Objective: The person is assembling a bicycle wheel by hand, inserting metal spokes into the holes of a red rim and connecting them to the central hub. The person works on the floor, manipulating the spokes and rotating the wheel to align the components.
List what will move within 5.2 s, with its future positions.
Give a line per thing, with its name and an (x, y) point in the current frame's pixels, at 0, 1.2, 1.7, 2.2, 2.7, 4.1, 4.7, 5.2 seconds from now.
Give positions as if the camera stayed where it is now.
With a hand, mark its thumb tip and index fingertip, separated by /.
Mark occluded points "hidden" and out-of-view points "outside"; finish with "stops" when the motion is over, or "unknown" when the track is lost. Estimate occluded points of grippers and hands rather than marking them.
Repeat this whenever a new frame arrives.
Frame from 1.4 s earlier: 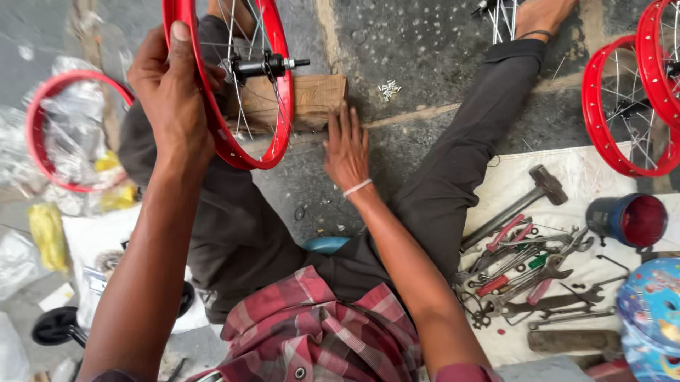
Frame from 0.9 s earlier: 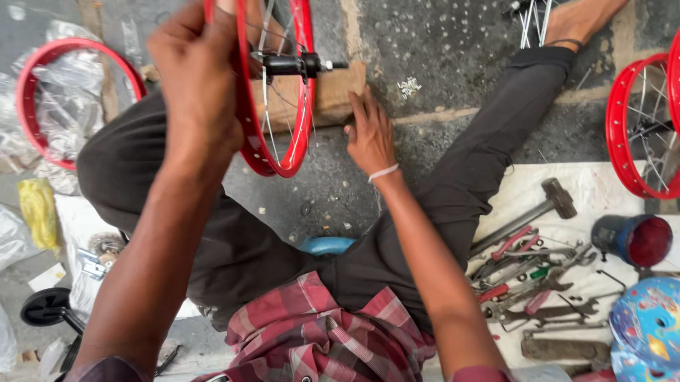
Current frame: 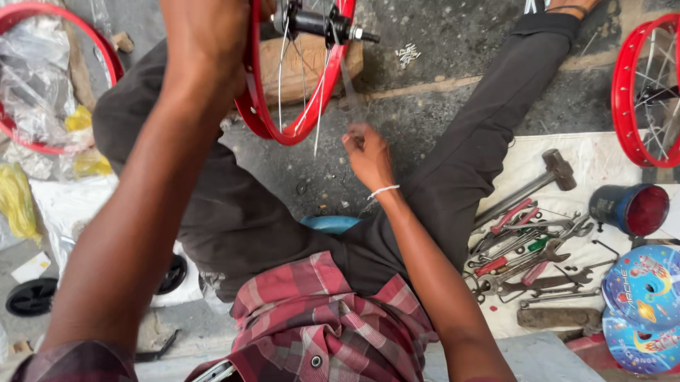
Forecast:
red spoked bicycle wheel: (292, 32) (292, 30) (305, 43) (310, 49) (291, 50) outside outside (244, 0)
left hand: outside (296, 63)/(266, 26) (326, 86)/(297, 38) (324, 122)/(297, 66) (313, 105)/(299, 37) (293, 65)/outside (301, 83)/(290, 23) (304, 92)/(289, 28)
right hand: (348, 138)/(352, 130) (361, 102)/(358, 91) (334, 86)/(328, 82) (331, 96)/(340, 88) (327, 54)/(316, 51) (393, 69)/(400, 59) outside (272, 24)/outside

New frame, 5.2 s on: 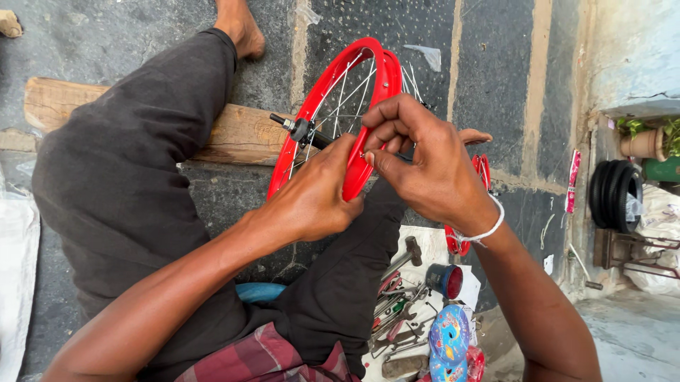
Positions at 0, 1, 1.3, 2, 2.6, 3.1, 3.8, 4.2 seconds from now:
red spoked bicycle wheel: (335, 122) (336, 165) (293, 261) (337, 242) (329, 238) (339, 239) (347, 246) (346, 242)
left hand: (359, 199)/(356, 148) (355, 221)/(354, 161) (315, 233)/(323, 241) (312, 246)/(318, 207) (293, 237)/(298, 204) (316, 237)/(327, 204) (320, 253)/(334, 202) (327, 248)/(335, 203)
right hand: (372, 157)/(371, 123) (372, 179)/(371, 166) (312, 266)/(307, 255) (325, 274)/(325, 255) (324, 270)/(326, 247) (326, 270)/(329, 248) stops

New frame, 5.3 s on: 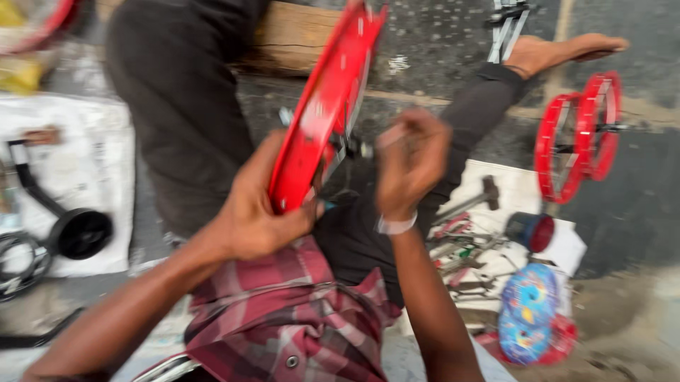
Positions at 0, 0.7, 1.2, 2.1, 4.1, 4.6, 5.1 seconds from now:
red spoked bicycle wheel: (324, 111) outside outside (313, 41) (377, 77) (375, 75) (361, 68)
left hand: (317, 210)/(319, 152) (369, 93)/(367, 30) (385, 97)/(382, 32) (395, 68)/outside (295, 76)/(304, 72) (291, 78)/(299, 68) (300, 76)/(288, 48)
right hand: (397, 136)/(407, 124) (410, 104)/(416, 100) (473, 19)/(465, 15) (372, 50)/(369, 37) unknown

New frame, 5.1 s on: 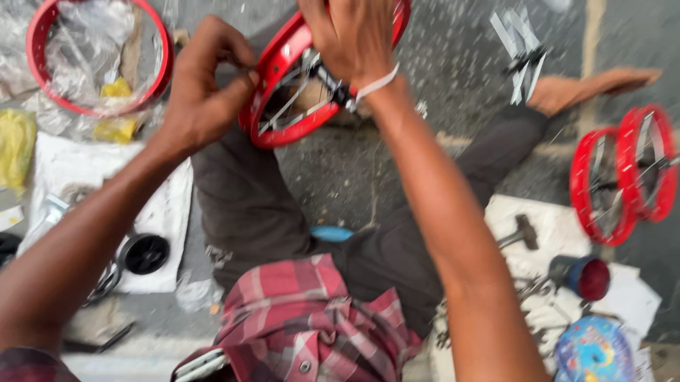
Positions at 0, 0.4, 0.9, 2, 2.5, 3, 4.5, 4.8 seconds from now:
red spoked bicycle wheel: (313, 69) (277, 54) (275, 63) (312, 150) (302, 169) (306, 160) (314, 157) (301, 151)
left hand: (263, 76)/(250, 51) (252, 67)/outside (242, 92)/outside (268, 188)/(211, 131) (281, 188)/(233, 100) (268, 197)/(214, 95) (209, 207)/(200, 189) (231, 222)/(224, 211)

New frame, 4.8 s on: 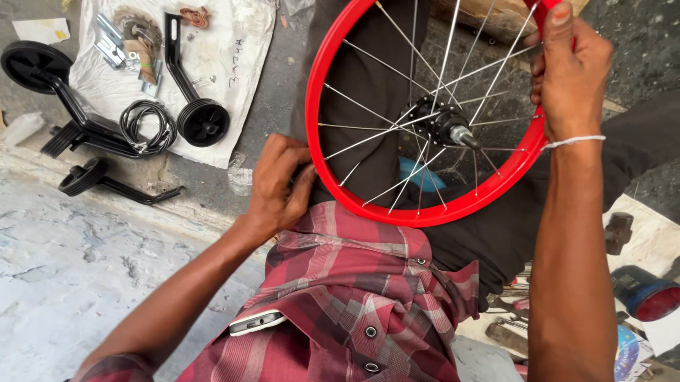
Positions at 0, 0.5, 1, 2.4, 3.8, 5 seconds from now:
red spoked bicycle wheel: (428, 104) (428, 93) (421, 83) (430, 88) (490, 88) (434, 109)
left hand: (315, 168)/(313, 155) (308, 161)/(301, 149) (299, 155)/(294, 141) (284, 80)/(277, 57) (331, 51)/outside (267, 90)/(263, 85)
right hand: (565, 17)/(533, 52) (565, 1)/(532, 44) (563, 1)/(530, 41) (559, 5)/(525, 44) outside (604, 175)/(549, 154)

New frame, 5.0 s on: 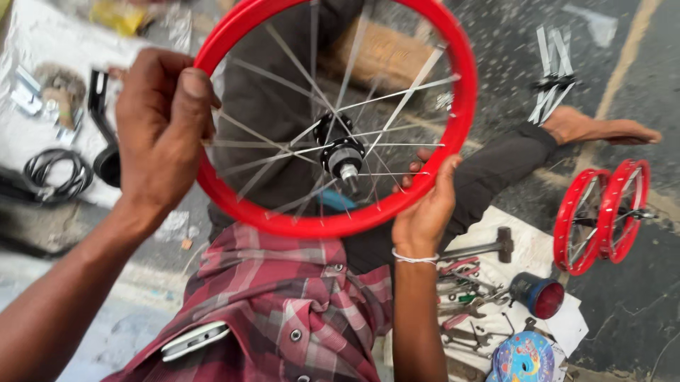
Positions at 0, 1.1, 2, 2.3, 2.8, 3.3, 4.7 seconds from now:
red spoked bicycle wheel: (335, 117) (390, 72) (392, 69) (389, 70) (399, 62) (395, 67) (388, 42)
left hand: (203, 84)/(197, 88) (326, 11)/outside (342, 12)/(329, 29) (327, 24)/(319, 39) (354, 24)/(347, 23) (330, 54)/(327, 52) (311, 28)/(322, 55)
right hand: (458, 169)/(425, 160) (478, 118)/(496, 82) (537, 37)/outside (573, 59)/(602, 11) (562, 78)/(537, 31) outside outside

